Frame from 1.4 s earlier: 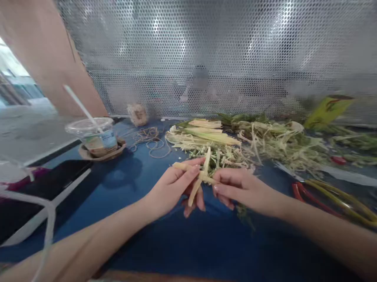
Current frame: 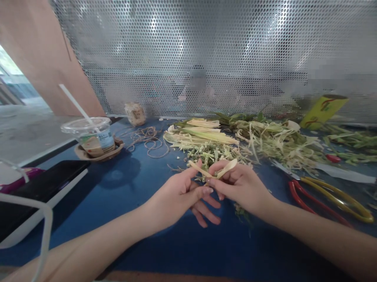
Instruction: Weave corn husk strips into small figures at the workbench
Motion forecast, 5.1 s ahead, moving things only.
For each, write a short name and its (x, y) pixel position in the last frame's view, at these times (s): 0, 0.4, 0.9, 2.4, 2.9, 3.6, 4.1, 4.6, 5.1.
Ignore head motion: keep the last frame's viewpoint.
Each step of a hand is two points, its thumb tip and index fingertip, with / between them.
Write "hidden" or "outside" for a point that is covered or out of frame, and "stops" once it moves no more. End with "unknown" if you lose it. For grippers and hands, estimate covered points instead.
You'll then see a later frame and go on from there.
woven corn husk figure: (213, 178) (211, 175) (211, 175) (215, 189) (200, 166) (202, 167) (204, 170) (201, 170) (211, 179)
left hand: (212, 187)/(207, 163) (211, 177)/(214, 162) (210, 179)/(214, 165) (215, 195)/(216, 195) (204, 167)/(207, 165) (205, 173)/(202, 162) (208, 178)/(204, 168) (206, 175)/(202, 168) (215, 186)/(216, 184)
right hand: (207, 181)/(210, 179) (211, 169)/(208, 166) (217, 161)/(215, 171) (223, 185)/(228, 195) (219, 176)/(221, 173) (218, 179)/(210, 182) (214, 171)/(224, 165) (214, 178)/(209, 177) (209, 178)/(220, 184)

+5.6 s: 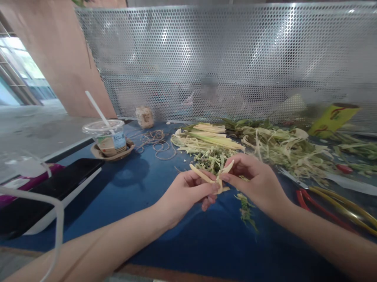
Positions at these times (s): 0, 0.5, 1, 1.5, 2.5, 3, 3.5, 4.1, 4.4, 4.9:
woven corn husk figure: (218, 181) (215, 183) (213, 188) (221, 190) (223, 196) (223, 194) (222, 197) (223, 199) (224, 199) (225, 201)
left hand: (223, 184)/(218, 187) (222, 185)/(217, 190) (228, 204)/(218, 202) (219, 188)/(221, 211) (222, 191)/(223, 211) (221, 189)/(221, 206) (222, 188)/(219, 210) (221, 190)/(218, 210) (220, 191)/(220, 211) (219, 205)/(221, 211)
right hand: (220, 175)/(227, 176) (223, 181)/(226, 182) (216, 189)/(215, 190) (222, 186)/(209, 182) (222, 185)/(218, 181) (225, 181)/(218, 179) (235, 193)/(219, 190) (221, 182)/(217, 185) (228, 184)/(219, 190) (227, 194)/(218, 194)

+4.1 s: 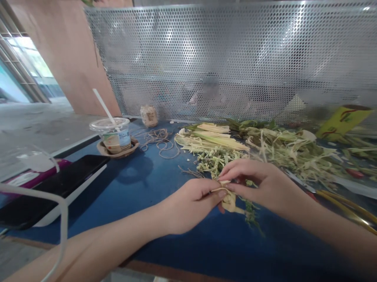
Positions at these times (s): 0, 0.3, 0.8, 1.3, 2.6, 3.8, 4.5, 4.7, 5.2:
woven corn husk figure: (229, 199) (230, 199) (231, 201) (232, 202) (230, 198) (225, 178) (259, 152) (247, 178) (231, 190)
left hand: (227, 191)/(224, 211) (226, 191)/(225, 211) (225, 205)/(227, 212) (239, 220)/(240, 211) (233, 211)/(229, 210) (224, 185)/(209, 167) (228, 198)/(211, 176) (235, 199)/(225, 181) (225, 194)/(223, 199)
right hand: (227, 182)/(222, 185) (234, 184)/(225, 190) (234, 195)/(224, 194) (251, 205)/(230, 203) (234, 194)/(226, 188) (221, 194)/(214, 172) (244, 159)/(256, 165) (236, 179)/(247, 179) (244, 195)/(234, 200)

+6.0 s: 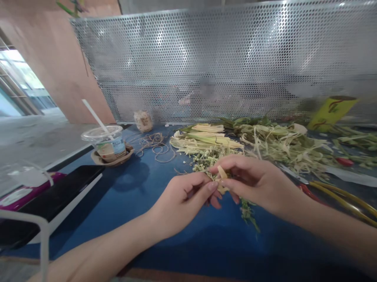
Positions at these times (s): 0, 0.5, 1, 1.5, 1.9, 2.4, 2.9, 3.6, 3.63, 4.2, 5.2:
woven corn husk figure: (222, 183) (226, 181) (218, 172) (212, 189) (214, 191) (211, 186) (212, 189) (211, 190) (211, 190) (211, 185) (216, 194)
left hand: (217, 184)/(220, 201) (216, 183)/(209, 209) (207, 176)/(207, 199) (211, 176)/(207, 191) (210, 177)/(200, 200) (204, 169)/(199, 192) (226, 194)/(216, 182) (223, 193)/(218, 192) (222, 193)/(218, 192) (224, 192)/(213, 184) (226, 206)/(216, 193)
right hand: (220, 187)/(215, 178) (215, 194)/(221, 186) (225, 174)/(220, 169) (214, 189)/(214, 176) (212, 194)/(222, 194) (215, 180)/(209, 177) (217, 189)/(225, 205) (219, 182)/(236, 198) (220, 181)/(237, 197) (215, 197)/(225, 210) (230, 196)/(252, 209)

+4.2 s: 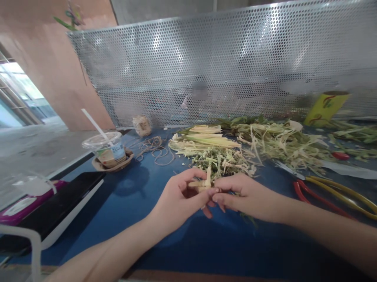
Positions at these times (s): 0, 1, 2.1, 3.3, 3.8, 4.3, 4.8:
woven corn husk figure: (207, 185) (213, 193) (220, 184) (221, 197) (226, 207) (222, 197) (211, 182)
left hand: (220, 191)/(210, 184) (222, 205)/(213, 193) (220, 199)/(213, 212) (216, 199)/(204, 212) (218, 208)/(194, 228) (209, 187)/(198, 211) (217, 184)/(219, 192)
right hand: (212, 197)/(223, 209) (225, 195)/(247, 206) (207, 193)/(216, 188) (212, 204)/(219, 203) (218, 213)/(227, 209) (215, 182)/(224, 198) (218, 184)/(215, 185)

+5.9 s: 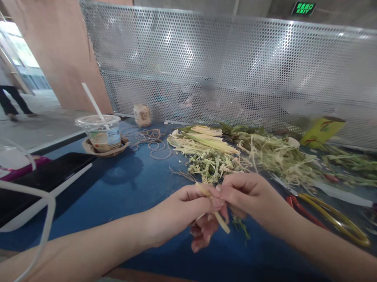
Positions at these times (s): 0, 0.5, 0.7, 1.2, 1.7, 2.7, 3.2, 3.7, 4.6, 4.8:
woven corn husk figure: (213, 205) (213, 200) (209, 192) (211, 208) (209, 208) (208, 190) (215, 196) (216, 185) (217, 180) (215, 182)
left hand: (226, 202)/(222, 221) (223, 198)/(219, 214) (223, 202)/(214, 204) (225, 212)/(219, 217) (222, 215)/(214, 220) (204, 172)/(200, 158) (208, 191)/(193, 208) (216, 195)/(206, 188) (211, 193)/(202, 206) (209, 190)/(206, 197)
right hand: (215, 189)/(229, 215) (219, 191)/(232, 210) (208, 215)/(223, 221) (225, 229)/(252, 232) (229, 230)/(258, 226) (204, 205)/(204, 189) (202, 204)/(211, 204) (216, 181)/(216, 195) (217, 189)/(215, 180) (215, 192)/(210, 180)

